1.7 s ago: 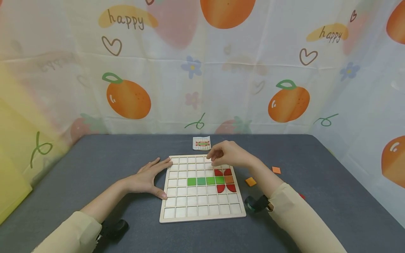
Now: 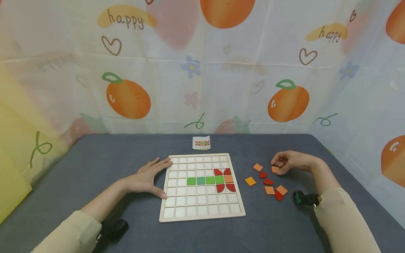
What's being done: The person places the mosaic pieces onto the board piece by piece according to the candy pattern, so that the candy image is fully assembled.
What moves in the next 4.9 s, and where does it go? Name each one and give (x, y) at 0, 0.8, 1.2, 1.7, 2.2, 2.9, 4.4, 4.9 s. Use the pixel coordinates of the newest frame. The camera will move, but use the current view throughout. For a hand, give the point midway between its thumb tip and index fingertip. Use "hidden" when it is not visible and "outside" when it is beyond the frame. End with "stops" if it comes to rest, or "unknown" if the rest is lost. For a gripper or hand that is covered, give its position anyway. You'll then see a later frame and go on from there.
orange square tile: (276, 169) (275, 169) (274, 164) (259, 159) (234, 166) (213, 183) (211, 189) (211, 189)
right hand: (269, 168) (271, 169) (267, 162) (253, 158) (229, 163) (208, 179) (214, 174) (238, 160)

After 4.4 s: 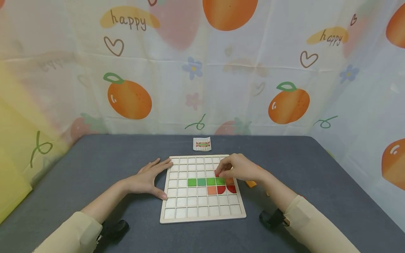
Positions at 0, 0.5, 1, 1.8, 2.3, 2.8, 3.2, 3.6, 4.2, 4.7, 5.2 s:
orange square tile: (258, 169) (258, 169) (258, 169) (259, 167) (255, 164) (238, 164) (224, 167) (211, 176) (202, 189) stops
right hand: (214, 175) (239, 161) (252, 166) (254, 167) (250, 162) (232, 161) (218, 165) (206, 173) (198, 186) stops

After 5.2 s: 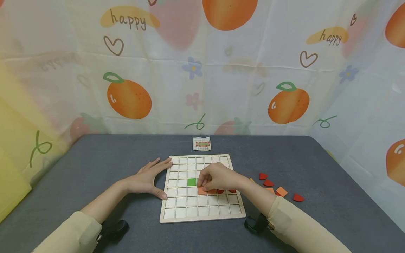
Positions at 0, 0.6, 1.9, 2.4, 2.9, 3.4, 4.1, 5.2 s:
orange square tile: (282, 192) (282, 192) (282, 192) (282, 192) (281, 192) (281, 185) (275, 173) (221, 167)
right hand: (197, 188) (202, 182) (251, 168) (272, 181) (277, 190) (278, 184) (266, 172) (215, 163)

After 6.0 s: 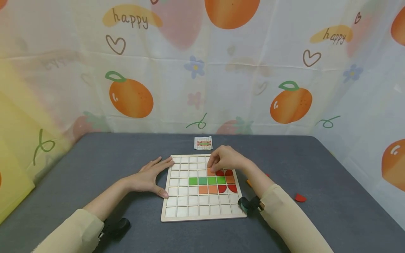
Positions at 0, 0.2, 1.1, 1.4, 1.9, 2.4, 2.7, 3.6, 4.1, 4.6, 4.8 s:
orange square tile: (271, 192) (271, 192) (271, 192) (271, 192) (271, 192) (271, 192) (271, 192) (270, 191) (265, 187) (249, 181) (244, 176)
right hand: (206, 169) (206, 169) (213, 162) (224, 161) (248, 165) (260, 178) (264, 186) (266, 192) (258, 187) (242, 180) (236, 176)

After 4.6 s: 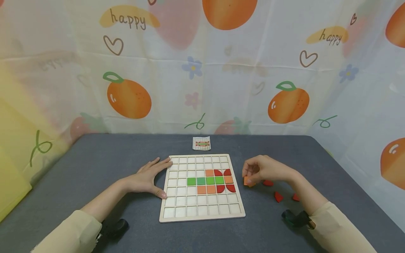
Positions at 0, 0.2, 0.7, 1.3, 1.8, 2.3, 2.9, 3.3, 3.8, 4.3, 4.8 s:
orange square tile: (247, 181) (242, 176) (225, 171) (209, 169) (201, 170) (200, 173) stops
right hand: (240, 180) (234, 176) (219, 169) (204, 167) (197, 167) (196, 171) (196, 169) (203, 164) (220, 165) (245, 170) (258, 175)

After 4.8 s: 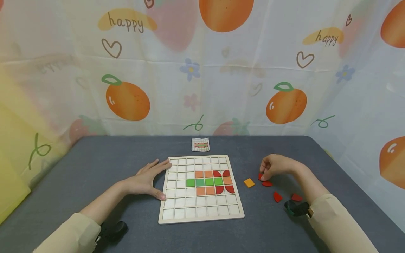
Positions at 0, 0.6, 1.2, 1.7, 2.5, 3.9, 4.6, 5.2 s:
red quarter-circle tile: (261, 176) (261, 176) (256, 171) (244, 165) (210, 168) (191, 175) stops
right hand: (256, 176) (257, 176) (251, 172) (236, 167) (204, 164) (188, 171) (188, 167) (221, 163)

